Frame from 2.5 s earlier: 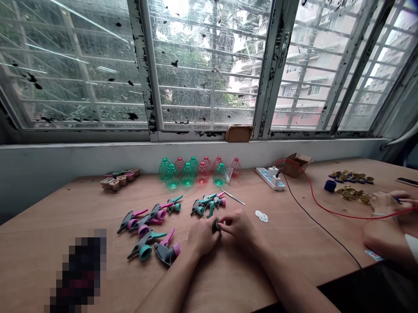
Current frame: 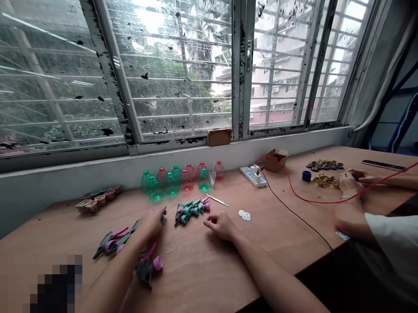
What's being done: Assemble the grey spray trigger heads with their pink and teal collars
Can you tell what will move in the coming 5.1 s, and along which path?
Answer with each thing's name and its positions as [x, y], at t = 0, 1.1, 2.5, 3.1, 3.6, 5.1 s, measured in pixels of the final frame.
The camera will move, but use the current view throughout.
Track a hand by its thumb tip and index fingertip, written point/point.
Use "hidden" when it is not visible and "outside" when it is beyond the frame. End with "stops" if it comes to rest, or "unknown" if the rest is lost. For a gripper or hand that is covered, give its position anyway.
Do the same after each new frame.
grey spray trigger head with teal collar: [162, 216] [195, 229] [193, 232] [194, 232] [196, 231] [171, 212]
left hand: [157, 222]/[166, 215] [195, 235]/[202, 223] [194, 238]/[202, 225] [196, 237]/[203, 225] [198, 236]/[205, 225] [171, 218]/[176, 209]
right hand: [205, 223]/[206, 228] [241, 209]/[241, 211] [197, 231]/[200, 230] [198, 231]/[197, 231] [199, 229]/[199, 231] [204, 222]/[202, 219]

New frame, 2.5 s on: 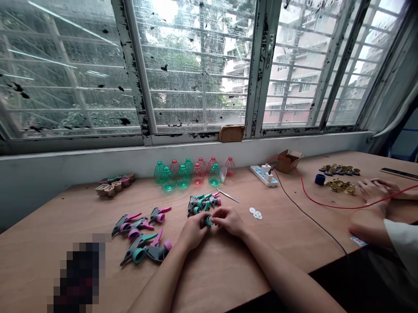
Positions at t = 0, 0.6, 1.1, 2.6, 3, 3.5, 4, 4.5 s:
grey spray trigger head with teal collar: [207, 221] [208, 221] [209, 221] [184, 201] stops
grey spray trigger head with pink collar: [158, 215] [158, 215] [158, 215] [158, 215] [161, 212] [164, 208] [185, 209] [211, 211]
left hand: [207, 227]/[215, 216] [208, 227]/[216, 216] [210, 225]/[218, 215] [184, 207]/[189, 199] [172, 202]/[179, 194] [165, 205]/[170, 203] unknown
right hand: [211, 221]/[213, 220] [211, 221]/[209, 221] [211, 219]/[211, 221] [218, 213]/[214, 210] [218, 215]/[213, 211] [217, 215]/[213, 212] [249, 201]/[251, 199] [253, 212]/[252, 209]

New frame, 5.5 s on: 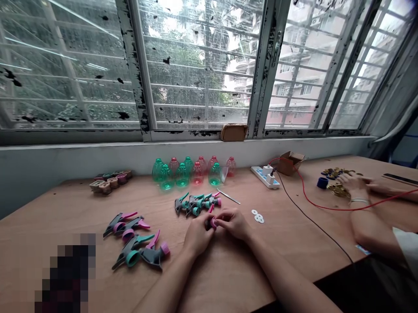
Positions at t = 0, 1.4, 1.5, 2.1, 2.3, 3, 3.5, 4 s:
grey spray trigger head with pink collar: [211, 223] [211, 223] [211, 223] [210, 222] [210, 222] [165, 194] [177, 197] [181, 200]
small white washer: hidden hidden hidden [212, 222] [212, 222] [166, 193] hidden hidden
left hand: [215, 226]/[220, 219] [213, 228]/[220, 219] [213, 228]/[220, 219] [211, 226]/[217, 219] [211, 226]/[217, 220] [170, 197]/[170, 191] [174, 201]/[178, 195] [157, 198]/[161, 191]
right hand: [214, 222]/[215, 222] [214, 223]/[213, 224] [214, 223]/[213, 223] [218, 216]/[218, 223] [216, 223]/[212, 224] [219, 214]/[220, 222] stops

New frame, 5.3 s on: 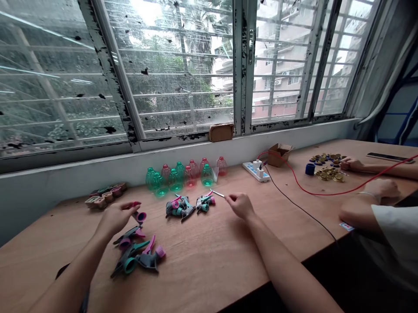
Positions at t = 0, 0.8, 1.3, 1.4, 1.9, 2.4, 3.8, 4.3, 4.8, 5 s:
grey spray trigger head with pink collar: [135, 213] [199, 233] [200, 241] [200, 239] [200, 227] stops
small white washer: hidden [247, 207] [246, 207] [244, 207] [207, 228] [205, 228] hidden hidden hidden hidden
left hand: [139, 205]/[139, 206] [207, 236]/[208, 233] [201, 250]/[208, 243] [201, 248]/[209, 242] [206, 233]/[210, 224] [206, 233]/[209, 222] [205, 233]/[212, 226] stops
right hand: [226, 197]/[228, 205] [250, 213]/[249, 212] [249, 218]/[248, 216] [246, 218]/[246, 217] [207, 230]/[208, 227] [204, 227]/[205, 226] stops

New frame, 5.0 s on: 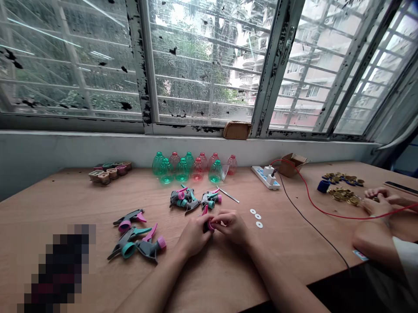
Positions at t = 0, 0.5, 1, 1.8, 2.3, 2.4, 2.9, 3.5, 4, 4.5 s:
grey spray trigger head with pink collar: [208, 224] [209, 225] [209, 225] [209, 224] [210, 225] [210, 225] [211, 224] [210, 225] [209, 223] [201, 191]
left hand: [211, 231]/[220, 224] [212, 230]/[220, 223] [212, 230]/[220, 224] [212, 230]/[220, 220] [213, 230]/[220, 223] [213, 230]/[220, 223] [211, 230]/[219, 224] [211, 229]/[217, 222] [210, 226]/[217, 216] [197, 196]/[208, 189]
right hand: [213, 225]/[210, 226] [213, 223]/[213, 225] [215, 225]/[211, 226] [215, 224]/[212, 225] [214, 225]/[212, 226] [214, 225]/[212, 226] [214, 224]/[212, 226] [214, 224]/[212, 225] [216, 219]/[215, 222] [218, 218]/[217, 221]

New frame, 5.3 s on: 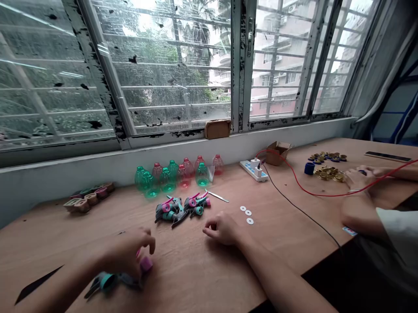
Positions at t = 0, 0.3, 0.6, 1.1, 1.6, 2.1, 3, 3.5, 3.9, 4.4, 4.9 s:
grey spray trigger head with pink collar: [140, 268] [146, 266] [179, 257] [183, 248] [192, 245] [191, 236] [194, 236] stops
small white washer: [243, 208] [243, 208] [243, 208] [243, 208] [239, 209] [195, 224] [196, 235] [195, 237] hidden hidden hidden
left hand: [135, 275]/[148, 258] [136, 283]/[153, 274] [172, 270]/[190, 265] [193, 250]/[197, 242] [188, 258]/[199, 245] [194, 245]/[198, 234] [197, 244]/[201, 234] [198, 244]/[202, 236] [196, 242]/[203, 233] stops
right hand: [206, 232]/[206, 235] [207, 232]/[206, 235] [207, 228]/[206, 228] [244, 210]/[245, 209] [240, 212]/[239, 210] [193, 227]/[196, 225] [195, 233]/[196, 230] [194, 236]/[196, 234] [195, 238]/[195, 236] stops

